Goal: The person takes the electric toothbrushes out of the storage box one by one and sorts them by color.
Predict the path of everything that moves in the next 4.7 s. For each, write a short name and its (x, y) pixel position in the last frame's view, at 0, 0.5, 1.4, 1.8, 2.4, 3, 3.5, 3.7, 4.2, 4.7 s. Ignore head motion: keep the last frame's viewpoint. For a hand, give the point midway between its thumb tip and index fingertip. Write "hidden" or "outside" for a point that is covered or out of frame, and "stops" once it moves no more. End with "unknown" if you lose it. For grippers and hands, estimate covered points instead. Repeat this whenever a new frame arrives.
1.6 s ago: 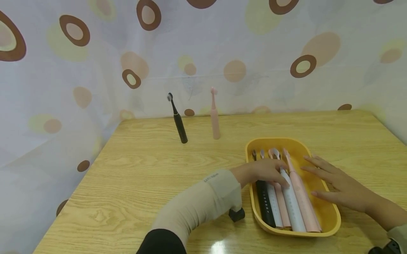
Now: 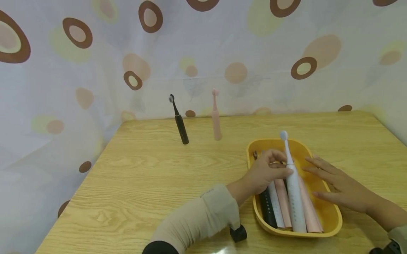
white electric toothbrush: (293, 185) (293, 185) (282, 172) (263, 161) (235, 147) (202, 136) (177, 132) (168, 129) (153, 129) (149, 129)
left hand: (290, 164) (294, 171) (284, 158) (262, 145) (238, 137) (205, 128) (181, 125) (172, 124) (159, 123) (155, 125)

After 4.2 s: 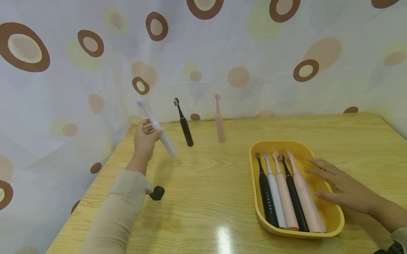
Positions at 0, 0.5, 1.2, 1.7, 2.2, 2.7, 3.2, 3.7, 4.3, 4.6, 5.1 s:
left hand: (164, 125) (161, 128) (163, 128) (159, 127) (158, 127) (159, 127) (160, 128) (158, 128) (154, 129) (153, 129) (164, 130)

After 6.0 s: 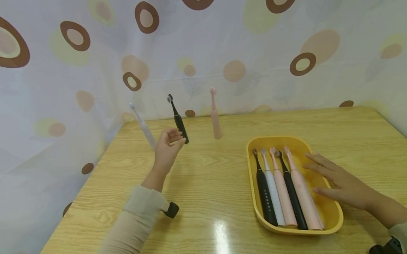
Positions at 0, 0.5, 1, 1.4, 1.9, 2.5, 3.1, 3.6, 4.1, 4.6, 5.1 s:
left hand: (187, 134) (205, 136) (231, 142) (257, 154) (278, 167) (291, 170) (296, 172) (299, 172) (301, 174) (299, 170) (299, 164)

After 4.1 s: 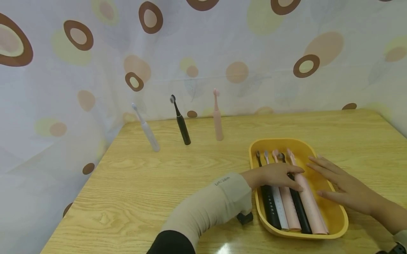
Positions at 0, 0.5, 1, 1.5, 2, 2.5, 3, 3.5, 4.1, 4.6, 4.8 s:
plain pink electric toothbrush: (306, 192) (305, 190) (305, 185) (308, 185) (310, 185) (302, 177) (271, 145) (238, 128) (221, 123) (214, 122) (212, 121)
left hand: (305, 177) (303, 173) (303, 167) (304, 168) (309, 175) (300, 164) (273, 137) (243, 123) (226, 117) (218, 116) (217, 117)

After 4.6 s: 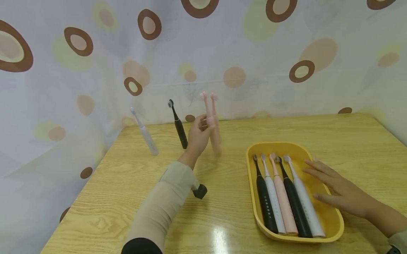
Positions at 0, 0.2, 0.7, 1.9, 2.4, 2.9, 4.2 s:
left hand: (216, 120) (215, 121) (214, 123) (215, 126) (212, 126) (211, 130) (274, 159)

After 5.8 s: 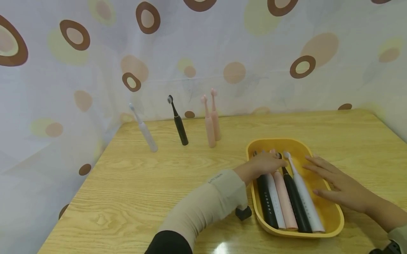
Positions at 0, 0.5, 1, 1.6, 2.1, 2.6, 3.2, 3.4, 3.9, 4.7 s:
pink electric toothbrush with gold ring: (282, 190) (282, 190) (285, 188) (290, 186) (291, 186) (296, 186) (294, 185) (293, 184) (289, 175) (268, 141)
left hand: (288, 159) (288, 165) (291, 163) (293, 166) (293, 168) (297, 172) (296, 175) (294, 174) (291, 165) (270, 133)

